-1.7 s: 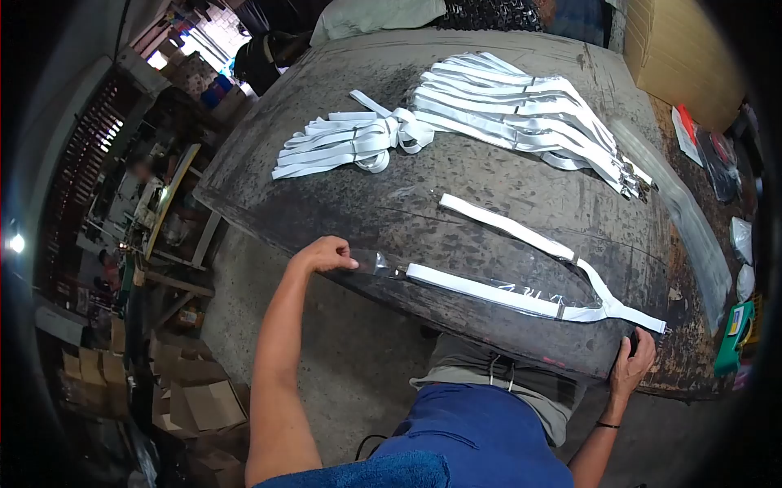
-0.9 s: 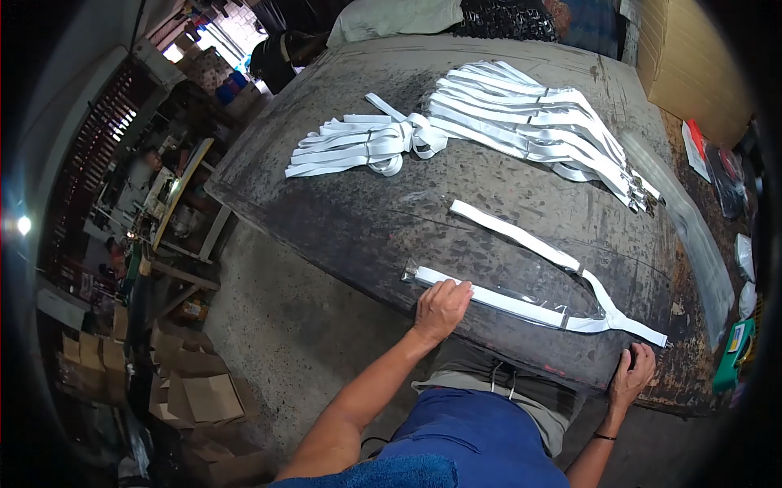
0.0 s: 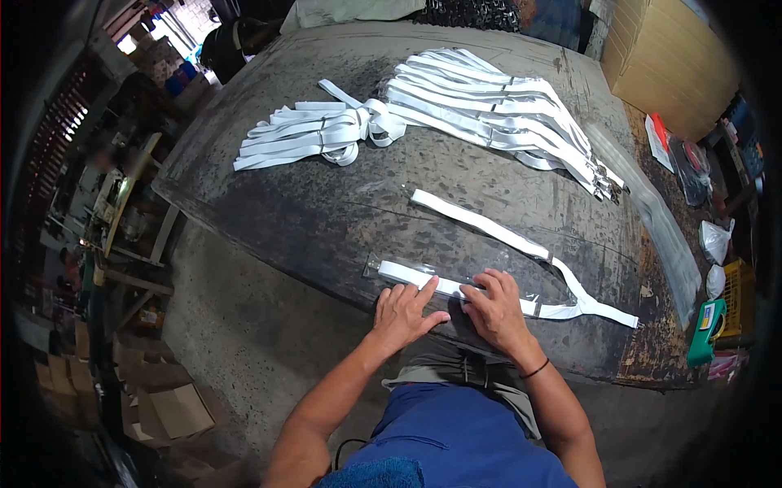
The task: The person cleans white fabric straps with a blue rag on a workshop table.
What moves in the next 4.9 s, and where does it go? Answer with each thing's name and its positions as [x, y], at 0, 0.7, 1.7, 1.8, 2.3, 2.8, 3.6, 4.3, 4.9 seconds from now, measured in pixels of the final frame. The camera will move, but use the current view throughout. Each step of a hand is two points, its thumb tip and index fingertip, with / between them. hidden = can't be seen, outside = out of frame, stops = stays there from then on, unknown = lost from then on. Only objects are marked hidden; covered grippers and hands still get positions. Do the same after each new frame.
small piece of clear tape: hidden hidden hidden hidden hidden hidden hidden [709, 359] [703, 376]
left hand: [443, 316]/[435, 278] [443, 321]/[436, 278] [440, 320]/[436, 278] [439, 319]/[432, 276] [440, 320]/[435, 284] [436, 318]/[432, 282] [423, 314]/[417, 280] [426, 314]/[421, 279] [434, 318]/[426, 281]
right hand: [470, 308]/[466, 290] [451, 311]/[445, 285] [453, 307]/[445, 287] [453, 307]/[445, 287] [455, 308]/[447, 286] [678, 352]/[672, 361] [712, 342]/[708, 347] [710, 358]/[713, 359] [698, 381]/[710, 374]

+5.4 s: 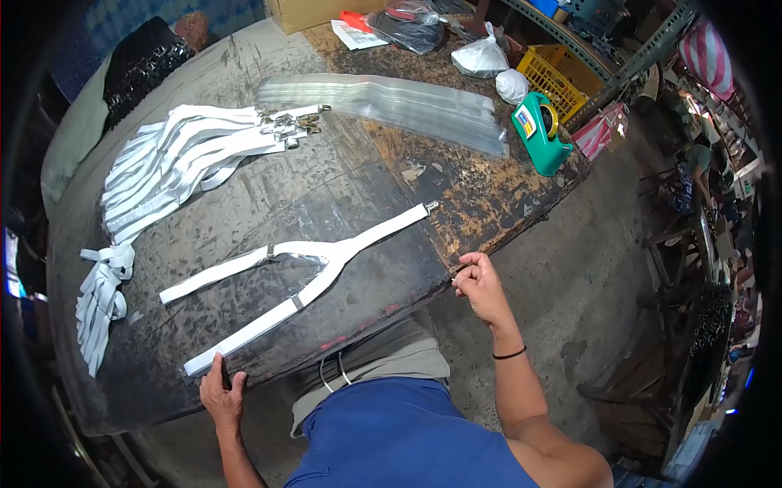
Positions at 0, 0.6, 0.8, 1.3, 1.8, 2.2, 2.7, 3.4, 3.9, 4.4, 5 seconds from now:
small piece of clear tape: [457, 271] [425, 326] hidden hidden hidden hidden [438, 338] [348, 327] [209, 339] [214, 342] [225, 345]
right hand: [459, 278]/[459, 260] [424, 339]/[429, 336] [421, 339]/[432, 335] [428, 334]/[437, 330] [432, 339]/[438, 336] [428, 333]/[429, 319] [438, 335]/[441, 340] [348, 331]/[356, 327] [218, 344]/[219, 338] [221, 344]/[225, 336] [226, 345]/[227, 333]

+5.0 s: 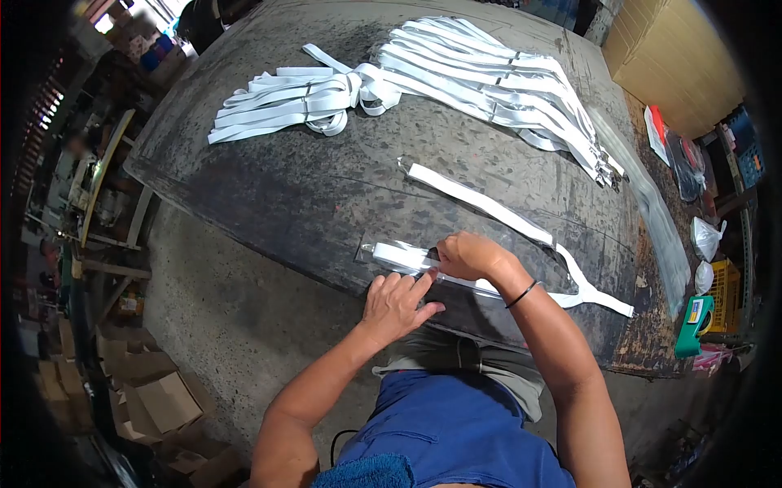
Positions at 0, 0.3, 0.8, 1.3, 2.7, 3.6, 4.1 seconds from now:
left hand: [439, 308]/[431, 273] [438, 309]/[433, 271] [435, 307]/[433, 270] [437, 306]/[438, 271] [376, 139]/[371, 148] [399, 161]/[370, 152] [376, 148]/[383, 151]
right hand: [441, 268]/[448, 258] [466, 262]/[473, 235] [439, 301]/[468, 233] [430, 320]/[443, 268] [616, 300]/[633, 281] unknown

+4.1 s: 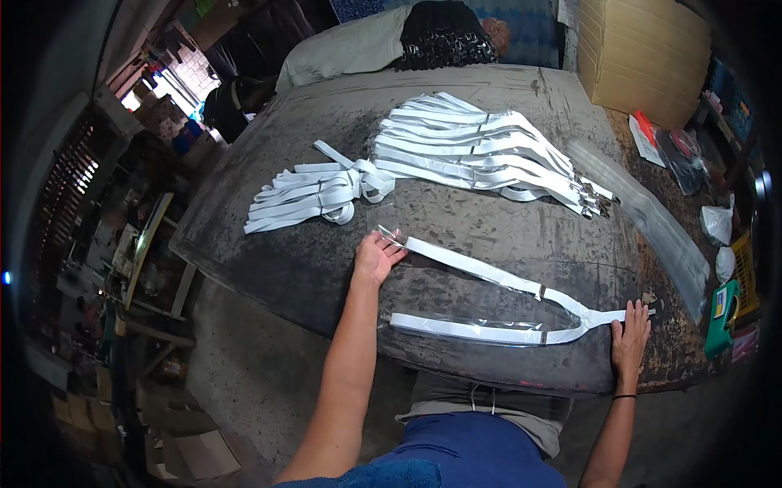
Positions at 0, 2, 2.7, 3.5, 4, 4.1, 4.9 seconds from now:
left hand: [376, 231]/[382, 233] [401, 241]/[389, 213] [425, 232]/[420, 226] [400, 226]/[400, 219] [440, 255]/[441, 242] [442, 259]/[442, 245] [451, 277]/[449, 251]

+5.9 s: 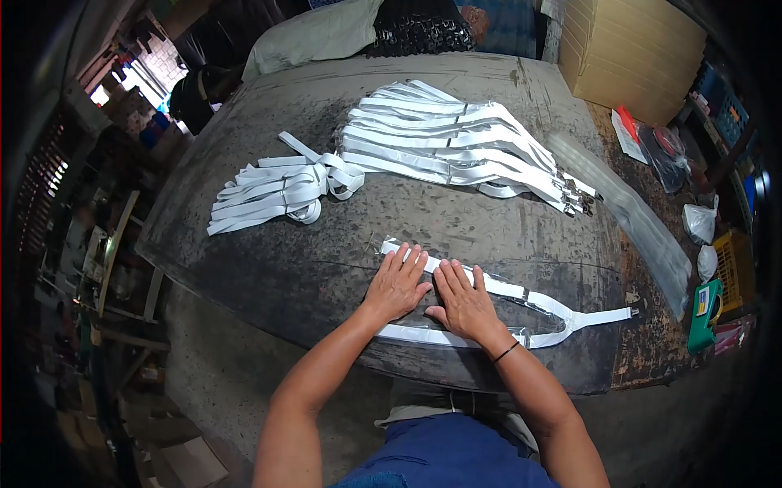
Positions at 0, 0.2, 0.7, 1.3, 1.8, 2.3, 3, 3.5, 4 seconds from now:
left hand: [428, 286]/[425, 255] [428, 286]/[425, 254] [427, 286]/[424, 254] [425, 286]/[426, 259] [426, 285]/[427, 260] [422, 285]/[425, 261] [425, 285]/[426, 262] [424, 285]/[426, 262] [410, 283]/[416, 263]
right hand: [430, 310]/[439, 270] [430, 311]/[439, 270] [427, 305]/[435, 269] [428, 305]/[438, 266] [434, 298]/[438, 263] [430, 300]/[433, 268] [431, 300]/[434, 271] [629, 318]/[630, 310] [711, 388]/[710, 384]

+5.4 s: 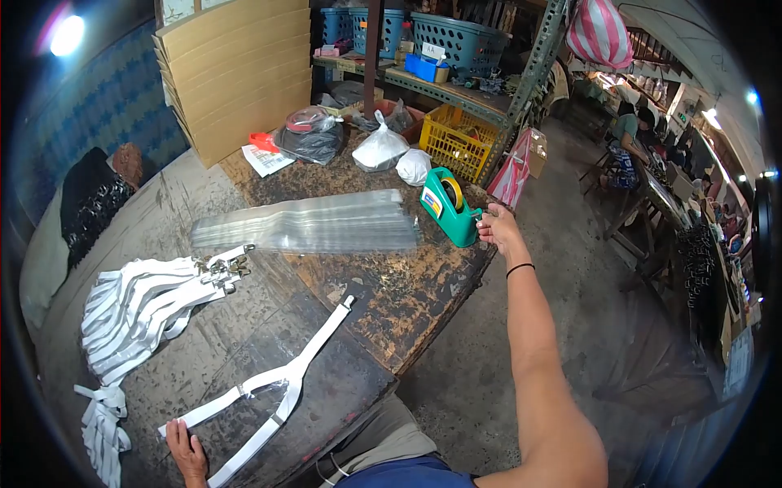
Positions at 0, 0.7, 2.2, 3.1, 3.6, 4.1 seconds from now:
small piece of clear tape: [480, 215] [491, 289] [410, 417] [305, 428] [174, 415] [181, 414]
right hand: [481, 216]/[490, 206] [491, 294]/[493, 274] [411, 412]/[413, 417] [309, 428]/[314, 427] [177, 420]/[181, 416] [184, 417]/[188, 414]

